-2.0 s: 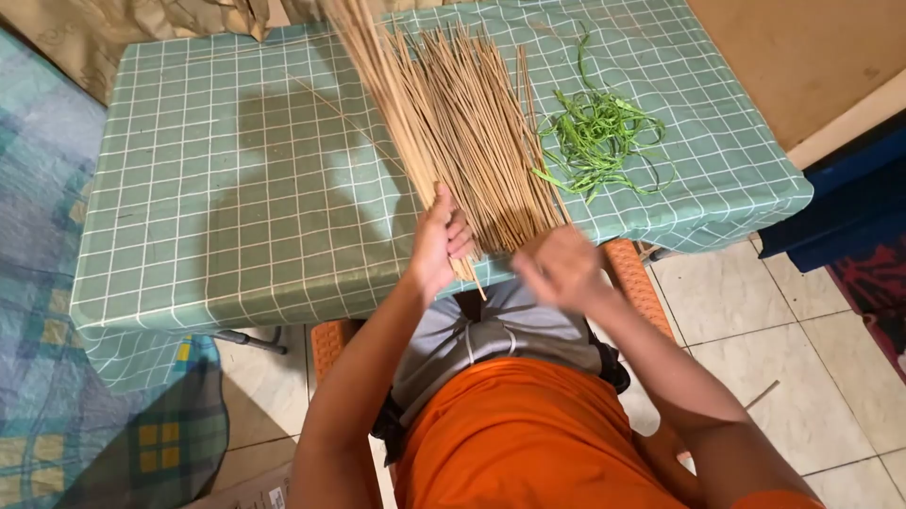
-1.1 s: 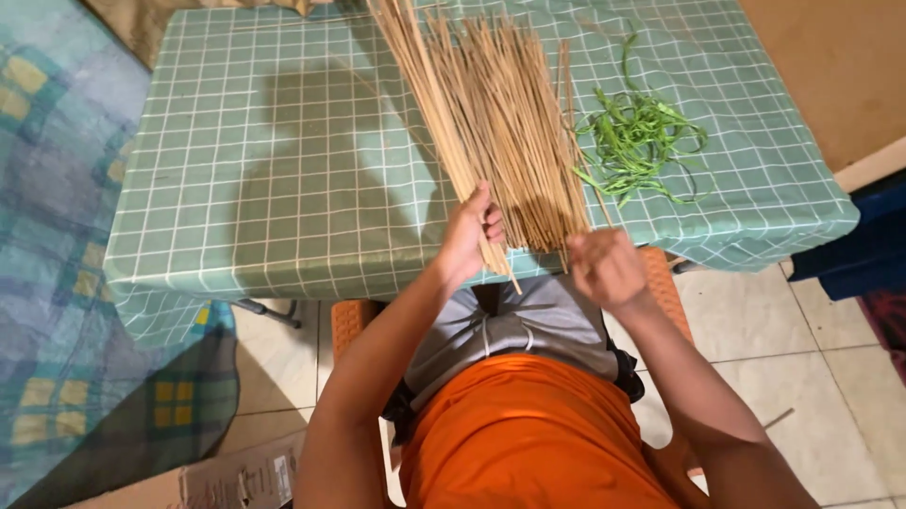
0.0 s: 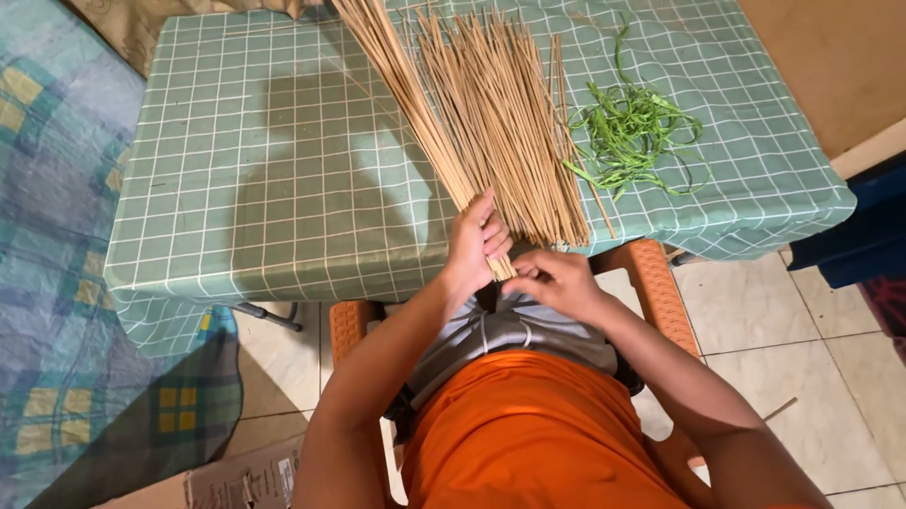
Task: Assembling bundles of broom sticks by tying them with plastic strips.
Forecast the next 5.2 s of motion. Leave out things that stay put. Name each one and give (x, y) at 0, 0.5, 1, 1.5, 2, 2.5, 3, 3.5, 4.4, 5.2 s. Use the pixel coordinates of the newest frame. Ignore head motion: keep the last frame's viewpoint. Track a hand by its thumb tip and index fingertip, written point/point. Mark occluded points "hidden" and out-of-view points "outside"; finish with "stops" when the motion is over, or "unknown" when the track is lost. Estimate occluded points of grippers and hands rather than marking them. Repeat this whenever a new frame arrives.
thick bundle of broom sticks: (425, 127) (465, 121) (512, 86) (466, 86) (389, 159) (399, 183) (391, 189) (386, 186) (385, 183) (378, 185)
single green plastic strip: hidden hidden hidden hidden hidden hidden hidden (578, 21) (560, 113) (566, 121)
tangle of green plastic strips: (630, 131) (630, 131) (630, 131) (630, 131) (630, 131) (630, 131) (650, 121) (636, 118) stops
left hand: (486, 184)/(480, 217) (520, 207)/(515, 234) (547, 225)/(540, 237) (520, 148)/(516, 121) (426, 129)/(465, 165) (505, 188)/(512, 194) (479, 192)/(494, 204) (480, 198)/(492, 208) (462, 187)/(478, 195) (452, 191)/(468, 202)
right hand: (506, 290)/(514, 263) (527, 226)/(540, 199) (487, 176)/(495, 150) (554, 206)/(546, 164) (555, 198)/(570, 188) (523, 245)/(530, 201) (581, 130)/(581, 96) outside (630, 174)/(627, 155) (580, 110)/(578, 112)

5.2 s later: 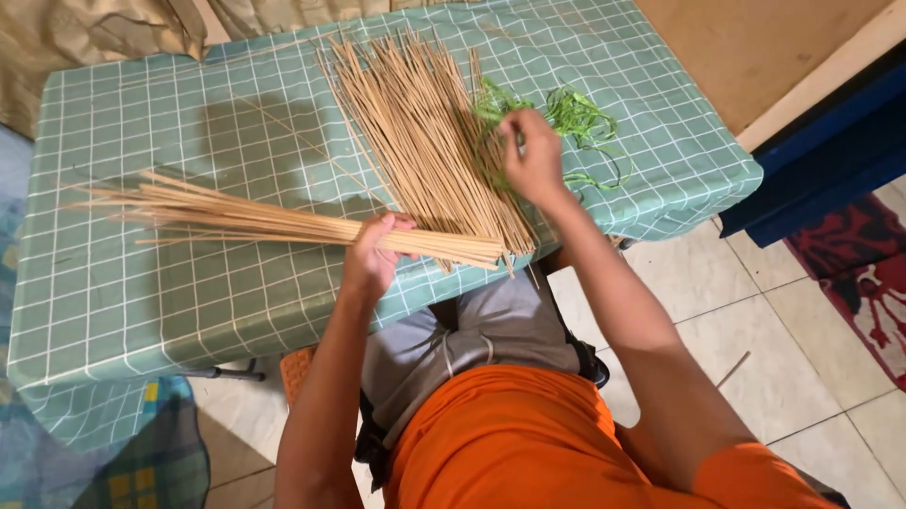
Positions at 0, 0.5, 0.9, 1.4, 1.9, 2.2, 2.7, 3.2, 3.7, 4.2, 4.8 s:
thick bundle of broom sticks: (311, 226) (344, 234) (339, 234) (312, 235) (302, 257) (312, 241) (283, 252) (273, 237) (271, 227) (316, 247) (263, 239)
single green plastic strip: (493, 134) (489, 169) (428, 226) (418, 216) (423, 193) (449, 222) (407, 202) (431, 233) (438, 236) (459, 232) (425, 233)
left hand: (391, 221)/(409, 228) (400, 214)/(424, 219) (399, 209)/(421, 214) (403, 204)/(410, 193) (381, 192)/(388, 189) (411, 218)/(427, 212) (365, 202)/(372, 198) (398, 220)/(405, 215) (395, 219)/(397, 215) (413, 216)/(417, 211) (388, 209)/(391, 207)
right hand: (503, 124)/(501, 126) (478, 194)/(481, 180) (443, 260)/(440, 268) (484, 256)/(471, 253) (459, 278)/(436, 282) (480, 130)/(467, 139) (461, 227)/(483, 229) (452, 243)/(445, 245) (467, 231)/(463, 233) (497, 157)/(486, 165) (439, 283)/(445, 291)

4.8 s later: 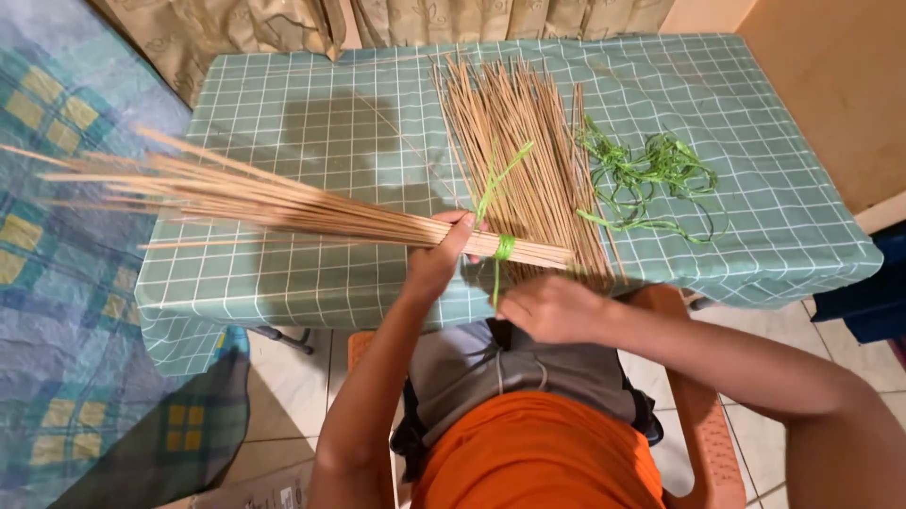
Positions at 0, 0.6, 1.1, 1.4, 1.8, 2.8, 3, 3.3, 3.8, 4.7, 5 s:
thick bundle of broom sticks: (361, 222) (363, 227) (373, 229) (369, 232) (375, 227) (364, 236) (362, 233) (363, 232) (365, 234) (356, 198) (382, 180)
single green plastic strip: (504, 247) (492, 240) (523, 263) (514, 270) (499, 256) (501, 248) (493, 279) (496, 272) (500, 254) (482, 258) (505, 286)
left hand: (476, 217)/(478, 216) (457, 205)/(463, 203) (495, 228)/(488, 221) (488, 220)/(484, 206) (494, 224)/(481, 224) (500, 229)/(496, 228) (491, 226)/(490, 229) (495, 227)/(488, 230) (515, 237)/(508, 238) (443, 200)/(445, 210) (475, 219)/(469, 229)
right hand: (511, 297)/(515, 306) (530, 265)/(532, 273) (527, 224)/(524, 225) (517, 235)/(514, 236) (506, 244)/(520, 230) (506, 238)/(509, 229) (503, 243)/(498, 239) (501, 245)/(502, 242) (518, 238)/(506, 226) (532, 265)/(525, 274) (505, 288)/(514, 259)

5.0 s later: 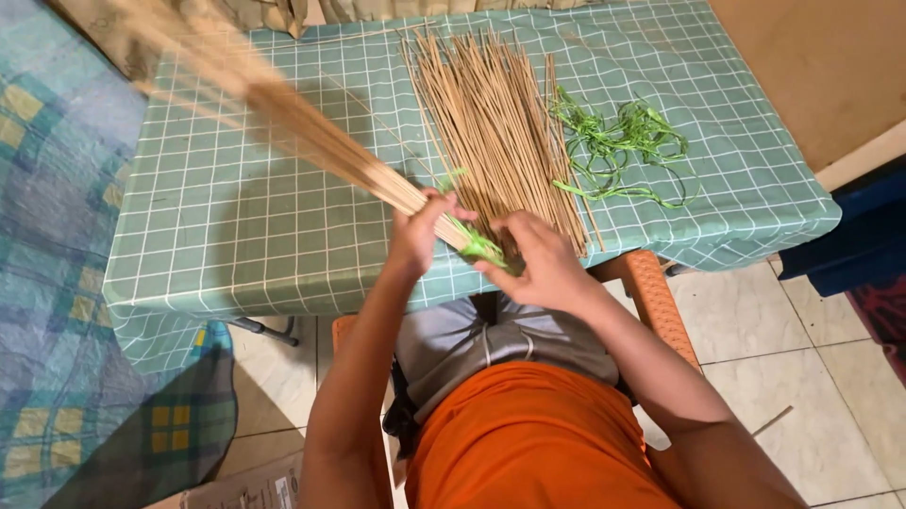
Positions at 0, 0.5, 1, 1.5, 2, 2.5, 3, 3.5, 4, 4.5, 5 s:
thick bundle of broom sticks: (354, 160) (453, 150) (615, 122) (638, 125) (606, 138) (596, 151) stops
single green plastic strip: (478, 247) (594, 240) (648, 236) (650, 236) (643, 230) (635, 223) (626, 215) stops
thin bunch of broom sticks: hidden hidden hidden hidden hidden hidden hidden hidden (422, 148) (440, 150) (453, 147)
left hand: (452, 197)/(447, 207) (507, 228)/(499, 208) (441, 196)/(448, 187) (434, 192)/(439, 187) (433, 194)/(439, 191) (457, 204)/(462, 201) (465, 204)/(471, 203) (485, 203)/(493, 204) (444, 189)/(457, 198) (459, 196)/(476, 201) (465, 203)/(486, 206)
right hand: (485, 263)/(493, 234) (494, 256)/(491, 200) (614, 176)/(627, 129) (631, 175)/(655, 129) (604, 189)/(607, 156) (560, 201)/(563, 196) (556, 214)/(556, 200) (527, 236)/(525, 233) (487, 324)/(473, 264) (491, 291)/(496, 259) (522, 264)/(530, 234)

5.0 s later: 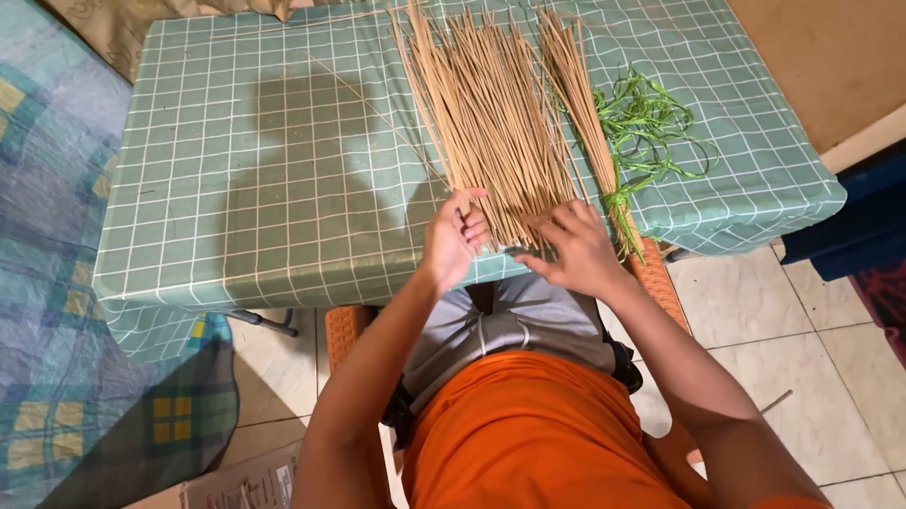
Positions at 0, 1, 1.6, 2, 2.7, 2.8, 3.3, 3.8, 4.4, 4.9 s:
thin bunch of broom sticks: (444, 134) (456, 142) (458, 136) (422, 129) (428, 139) (430, 139) (442, 139) (460, 132) (432, 128) (434, 130)
left hand: (458, 192)/(480, 194) (480, 205)/(495, 202) (471, 200)/(487, 223) (439, 188)/(456, 208) (452, 190)/(462, 207) (454, 190)/(465, 207) (462, 192)/(477, 208) (466, 199)/(490, 216) (443, 187)/(459, 204) (443, 187)/(459, 204)
right hand: (518, 254)/(525, 223) (505, 290)/(510, 289) (496, 290)/(503, 280) (526, 251)/(521, 249) (540, 245)/(540, 245) (546, 237)/(545, 243) (523, 266)/(526, 272) (499, 282)/(498, 276) (540, 247)/(538, 244) (541, 242)/(540, 243)

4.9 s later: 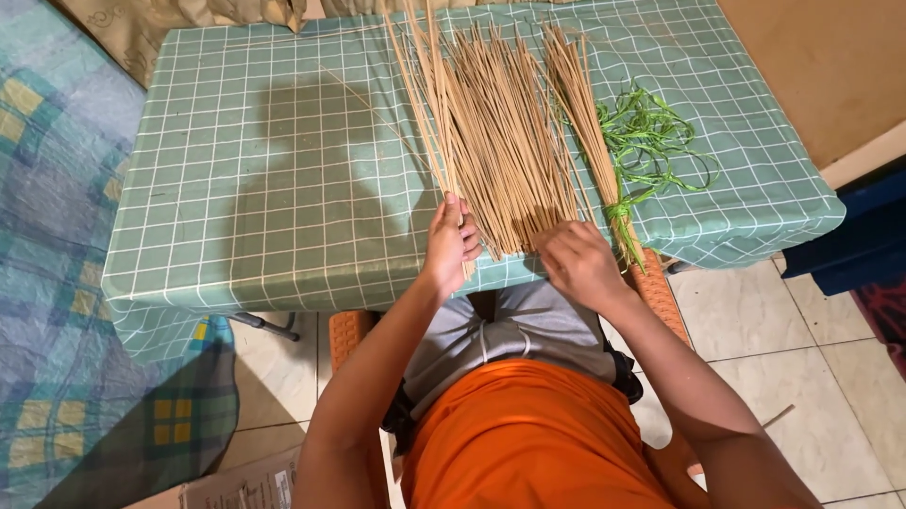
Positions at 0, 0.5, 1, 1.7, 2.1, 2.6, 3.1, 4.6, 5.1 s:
thin bunch of broom sticks: (440, 139) (437, 143) (455, 151) (461, 145) (443, 142) (444, 141) (455, 150) (450, 142) (458, 149)
left hand: (448, 194)/(463, 210) (447, 196)/(463, 211) (459, 204)/(483, 209) (464, 200)/(483, 218) (450, 199)/(466, 215) (451, 199)/(466, 215) (468, 204)/(485, 210) (454, 202)/(472, 218) (467, 206)/(484, 221)
right hand: (542, 250)/(542, 251) (553, 239)/(549, 234) (495, 299)/(487, 298) (516, 268)/(514, 256) (543, 266)/(536, 248) (552, 251)/(552, 250) (517, 281)/(521, 283) (545, 243)/(546, 242) (519, 274)/(519, 271)

